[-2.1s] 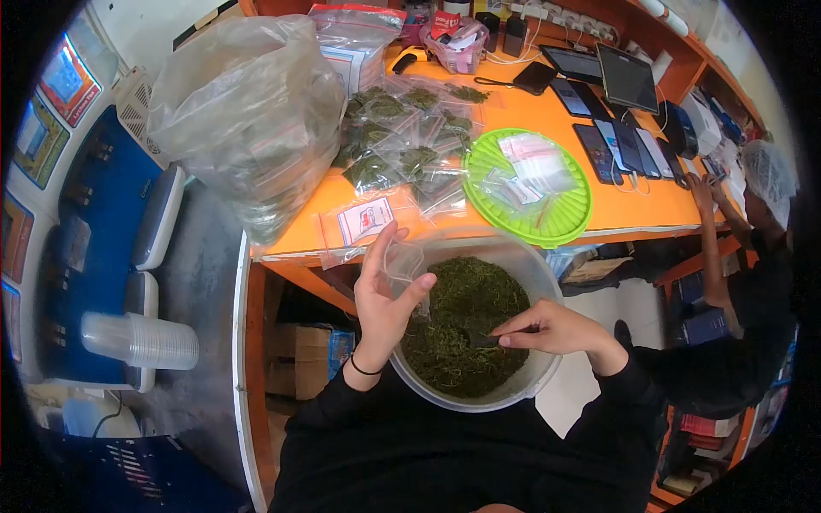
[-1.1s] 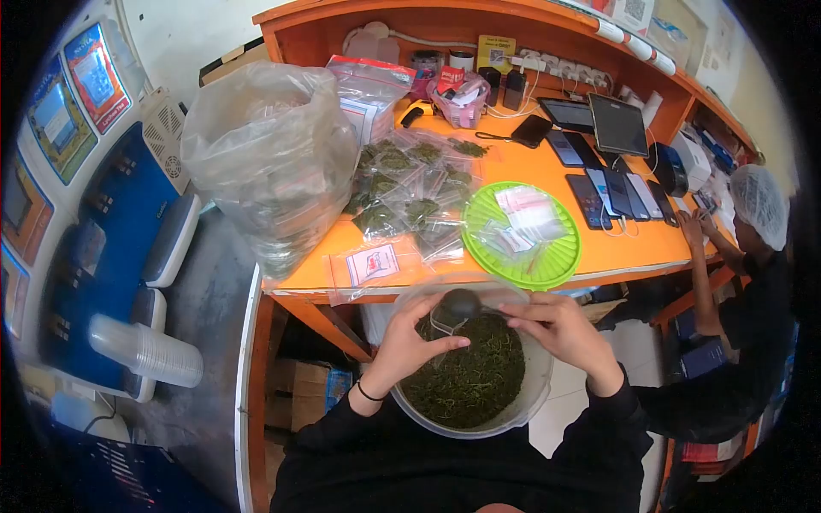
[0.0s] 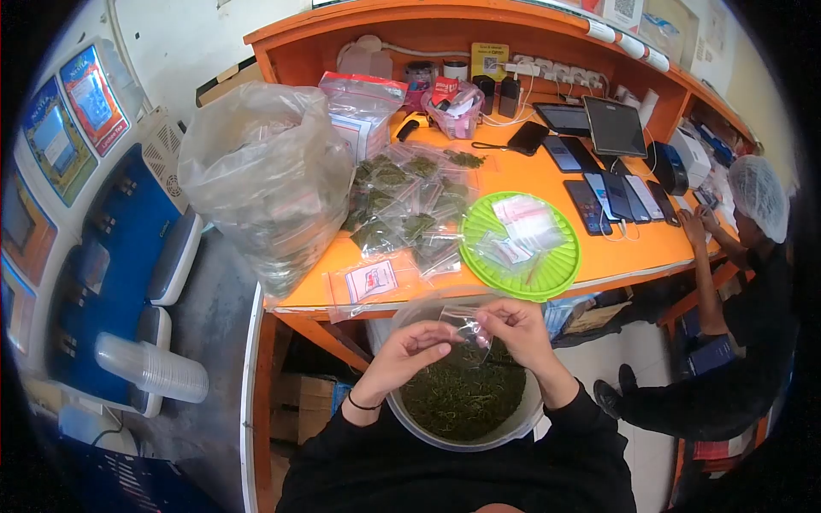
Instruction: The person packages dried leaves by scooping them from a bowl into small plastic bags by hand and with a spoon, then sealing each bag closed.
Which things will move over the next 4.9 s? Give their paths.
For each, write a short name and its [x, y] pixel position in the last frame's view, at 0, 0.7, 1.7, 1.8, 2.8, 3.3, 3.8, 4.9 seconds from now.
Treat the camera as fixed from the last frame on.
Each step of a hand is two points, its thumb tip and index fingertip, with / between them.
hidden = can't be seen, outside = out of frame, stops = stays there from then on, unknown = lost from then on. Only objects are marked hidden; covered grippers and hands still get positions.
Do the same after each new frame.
small clear zip bag: [464, 337] [460, 361] [459, 375] [460, 375] hidden hidden hidden hidden
small clear zip bag: hidden hidden hidden hidden [538, 234] [490, 342] [456, 348] [464, 358]
left hand: [446, 342]/[455, 327] [450, 347]/[456, 343] [452, 352]/[461, 348] [450, 352]/[459, 348] [453, 294]/[447, 263] [471, 335]/[468, 341] [463, 343]/[448, 347] [473, 366]/[465, 367]
right hand: [480, 320]/[472, 311] [466, 353]/[462, 347] [465, 360]/[470, 354] [467, 361]/[471, 355] [551, 231]/[548, 232] [518, 284]/[510, 280] [459, 357]/[454, 345] [461, 373]/[444, 347]

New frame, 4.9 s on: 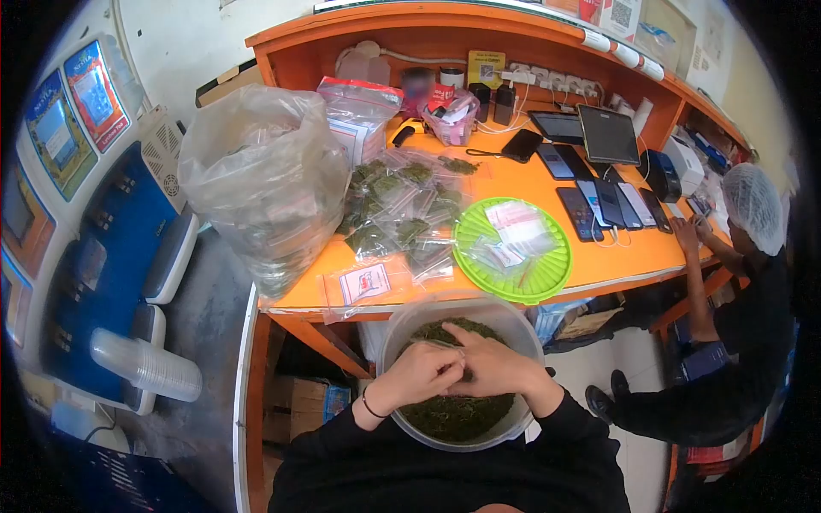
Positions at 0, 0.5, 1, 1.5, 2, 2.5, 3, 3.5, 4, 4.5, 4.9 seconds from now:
black long-handled measuring spoon: hidden hidden hidden hidden hidden [476, 355] [452, 381] [470, 377] [497, 325] [499, 317] hidden
small clear zip bag: [455, 359] [447, 390] [457, 340] [454, 336] [475, 350] [410, 335] [413, 332] [403, 325] [431, 330] [441, 341] [442, 332]
left hand: [464, 367]/[456, 368] [446, 340]/[448, 340] [432, 326]/[440, 328] [456, 343]/[454, 321] [480, 385]/[474, 332] [434, 347]/[412, 290] [433, 338]/[408, 289] [422, 326]/[389, 281] [448, 344]/[431, 298] [456, 357]/[444, 309] [458, 346]/[432, 294]
right hand: [452, 374]/[436, 348] [461, 395]/[427, 375] [458, 375]/[442, 357] [470, 348]/[474, 338] [486, 375]/[485, 370] [490, 362]/[490, 354] [471, 396]/[465, 389] [479, 384]/[472, 376] [514, 338]/[509, 326] [512, 344]/[507, 326] [462, 346]/[461, 336]

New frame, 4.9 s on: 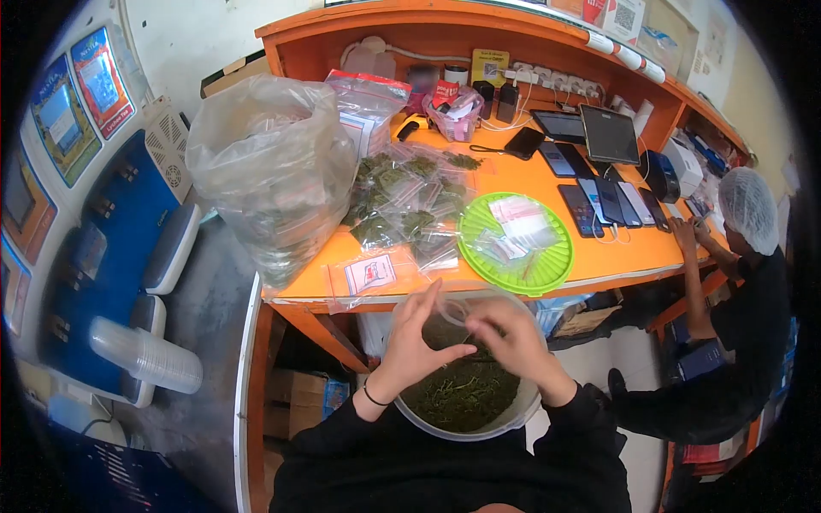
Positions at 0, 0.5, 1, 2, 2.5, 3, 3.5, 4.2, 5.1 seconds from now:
small clear zip bag: [449, 321] [459, 332] [459, 356] [406, 185] hidden hidden hidden hidden hidden
small clear zip bag: hidden hidden hidden [526, 232] [502, 315] [452, 336] [452, 325] [447, 338] [453, 320]
left hand: [466, 333]/[442, 281] [455, 329]/[458, 311] [449, 327]/[455, 326] [422, 203]/[408, 170] [486, 327]/[484, 301] [455, 327]/[439, 339] [464, 333]/[456, 335] [469, 350]/[462, 352] [468, 333]/[435, 274]
right hand: [471, 333]/[469, 324] [480, 316]/[472, 315] [472, 335]/[471, 333] [538, 234]/[535, 227] [515, 295]/[499, 292] [456, 349]/[455, 337] [464, 336]/[471, 335] [461, 370]/[444, 337] [467, 331]/[467, 326]

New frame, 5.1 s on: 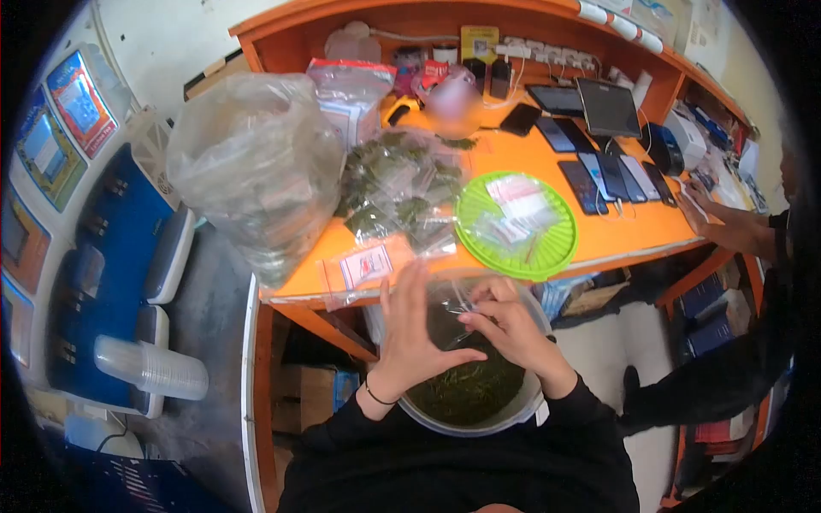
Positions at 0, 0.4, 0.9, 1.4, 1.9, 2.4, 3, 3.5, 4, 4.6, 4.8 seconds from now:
black long-handled measuring spoon: hidden [478, 343] [457, 381] [478, 356] [501, 310] [489, 305] hidden hidden hidden hidden hidden
small clear zip bag: [450, 314] [409, 310] [392, 309] [392, 308] [419, 305] [446, 326] [444, 322] [449, 324] [457, 338] [461, 358] [463, 349]
left hand: [466, 327]/[426, 268] [439, 321]/[401, 273] [420, 315]/[378, 272] [421, 314]/[381, 271] [444, 319]/[414, 275] [470, 340]/[452, 294] [466, 336]/[446, 288] [467, 342]/[450, 291] [442, 315]/[449, 312] [456, 335]/[463, 333] [452, 328]/[458, 329]
right hand: [465, 325]/[466, 319] [496, 348]/[493, 342] [478, 391]/[472, 385] [487, 366]/[481, 362] [518, 320]/[517, 315] [509, 322]/[504, 310] [503, 312]/[500, 283] [465, 346]/[463, 328] [477, 320]/[471, 313] [470, 343]/[471, 334] [486, 340]/[490, 332]

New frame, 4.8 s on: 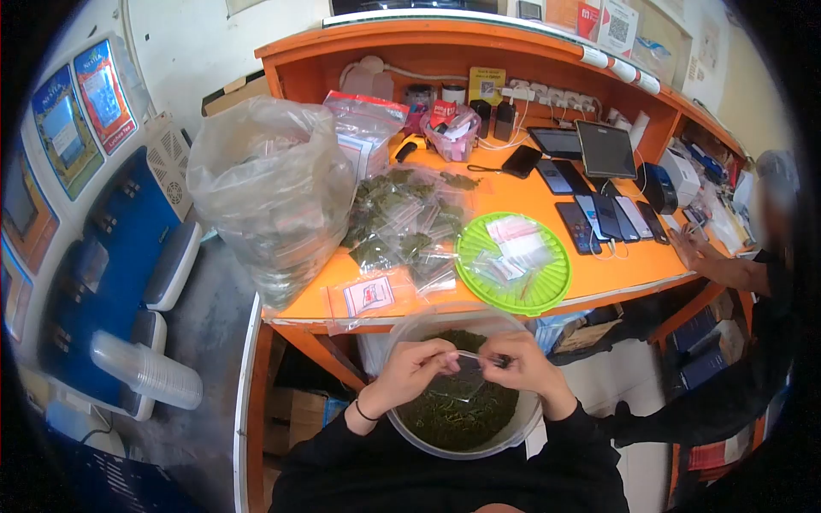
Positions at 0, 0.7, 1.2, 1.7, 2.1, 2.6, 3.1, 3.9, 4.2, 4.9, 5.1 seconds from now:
small clear zip bag: hidden [518, 249] [531, 243] [490, 282] [435, 282] [442, 322] [456, 325] [461, 343] [465, 334] [461, 332] [434, 331]
spare clear zip bag: hidden hidden [531, 244] [497, 274] [523, 254] [500, 268] stops
left hand: [451, 355]/[456, 356] [464, 312]/[462, 280] [479, 334]/[480, 316] [486, 302]/[479, 268] [445, 291]/[442, 282] [453, 328]/[435, 337] [465, 331]/[456, 331] [463, 357]/[458, 352] [425, 317]/[439, 317] [467, 339]/[434, 285] [448, 342]/[425, 288]
right hand: [482, 367]/[485, 360] [533, 258]/[531, 256] [540, 232]/[540, 235] [512, 290]/[509, 296] [537, 247]/[540, 251] [473, 337]/[474, 318] [467, 335]/[472, 331] [452, 365]/[433, 336] [453, 359]/[435, 332] [473, 345]/[480, 337] [468, 344]/[477, 311]

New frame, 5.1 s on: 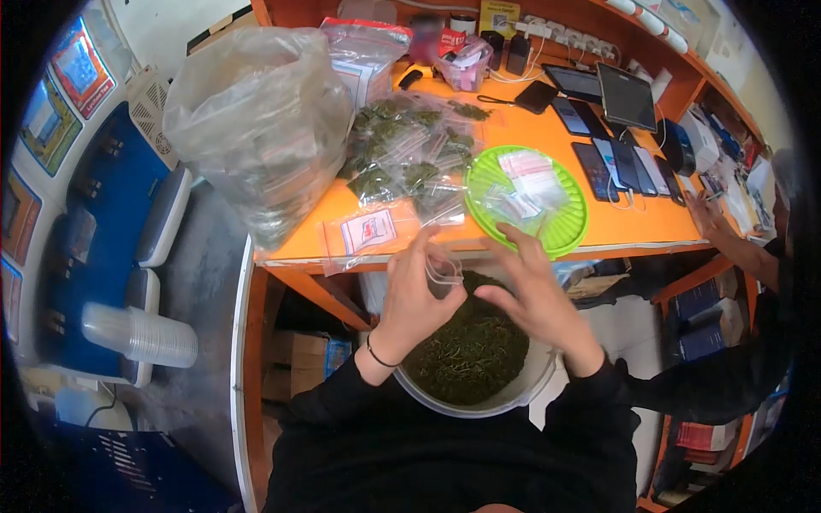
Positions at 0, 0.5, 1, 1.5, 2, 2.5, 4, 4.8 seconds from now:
black long-handled measuring spoon: hidden [444, 344] [469, 350] [516, 285] [500, 278] hidden [532, 344] [532, 344]
small clear zip bag: [441, 273] [427, 266] [422, 268] [437, 284] [456, 303] [458, 283] [480, 317] [402, 132]
left hand: [457, 286]/[432, 223] [454, 274]/[407, 215] [453, 276]/[413, 223] [458, 275]/[421, 216] [478, 307]/[446, 227] [481, 304]/[439, 219] [466, 286]/[472, 291] [388, 142]/[387, 139]
right hand: [481, 291]/[492, 253] [465, 359]/[459, 351] [481, 355]/[475, 350] [534, 299]/[530, 293] [528, 294]/[519, 277] [535, 288]/[530, 269] [480, 296]/[481, 296] [578, 260]/[574, 263]

